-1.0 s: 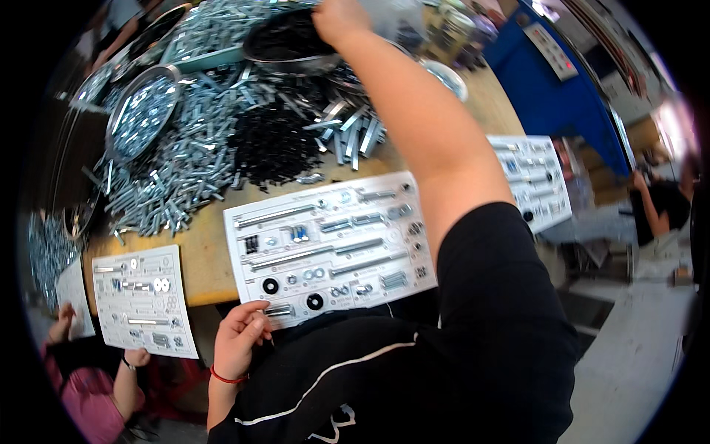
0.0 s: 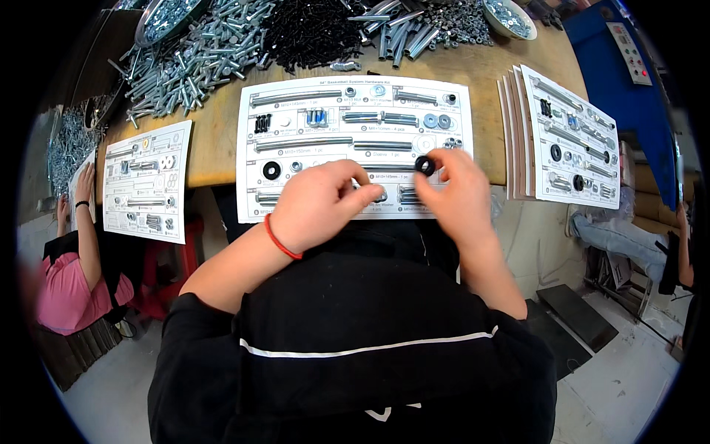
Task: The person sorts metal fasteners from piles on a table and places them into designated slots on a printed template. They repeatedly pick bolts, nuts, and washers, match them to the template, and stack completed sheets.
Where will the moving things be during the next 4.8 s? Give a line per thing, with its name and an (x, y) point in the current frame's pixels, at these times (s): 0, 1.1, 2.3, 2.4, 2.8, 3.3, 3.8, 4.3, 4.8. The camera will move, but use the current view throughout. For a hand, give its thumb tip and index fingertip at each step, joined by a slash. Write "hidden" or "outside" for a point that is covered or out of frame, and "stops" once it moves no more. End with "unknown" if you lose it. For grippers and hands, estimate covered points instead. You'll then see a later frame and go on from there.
printed template sheet with black washers and full hardware set: (355, 150) (351, 151) (569, 150) (561, 145) (556, 140) (561, 145) stops
printed template sheet with partial hardware set: (145, 182) (145, 182) (145, 182) (145, 182) (145, 182) (145, 182) (145, 182) (145, 182) (170, 172)
large black washer: (425, 165) (430, 140) (615, 149) (605, 144) (599, 142) (600, 143) (601, 144) hidden hidden
left hand: (369, 193)/(359, 192) (228, 149)/(240, 137) (525, 129)/(524, 121) (517, 125)/(515, 117) (512, 123)/(506, 120) (418, 96)/(413, 99) (374, 96)/(379, 102) (116, 195)/(115, 191) (110, 225)/(112, 218)
right hand: (420, 177)/(430, 160) (478, 165)/(491, 145) (631, 170)/(630, 165) (622, 163)/(621, 159) (611, 164)/(612, 161) (548, 101)/(548, 99) (538, 100)/(536, 98) (440, 69)/(425, 59) (201, 196)/(198, 192)

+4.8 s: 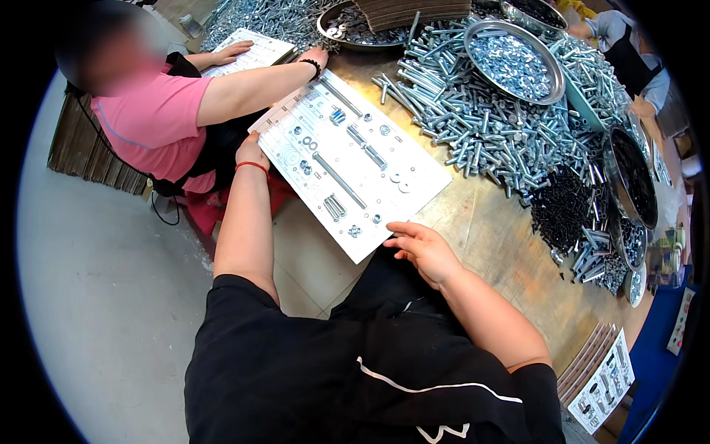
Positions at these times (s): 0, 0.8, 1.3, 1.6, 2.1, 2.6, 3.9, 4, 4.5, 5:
printed template sheet with partial hardware set: (347, 161) (357, 174) (372, 182) (367, 176) stops
small silver cap nuts: (557, 258) (557, 258) (557, 258) (557, 258) (462, 166) (452, 154) (338, 210) (332, 202) stops
left hand: (253, 130)/(261, 127) (270, 139)/(279, 138) (280, 157)/(287, 158) (299, 114)/(295, 122) (326, 106)/(325, 108) (326, 105)/(325, 106) (329, 101)/(329, 101) (327, 100)/(329, 99) (382, 93)/(388, 89) (384, 84)/(386, 86)
right hand: (396, 241)/(388, 228) (421, 263)/(415, 259) (441, 265)/(442, 274) (434, 143)/(445, 141) (431, 137)/(441, 134) (430, 134)/(439, 131) (340, 228)/(350, 216) (343, 228)/(353, 214) (390, 105)/(402, 106) (404, 100)/(408, 102)

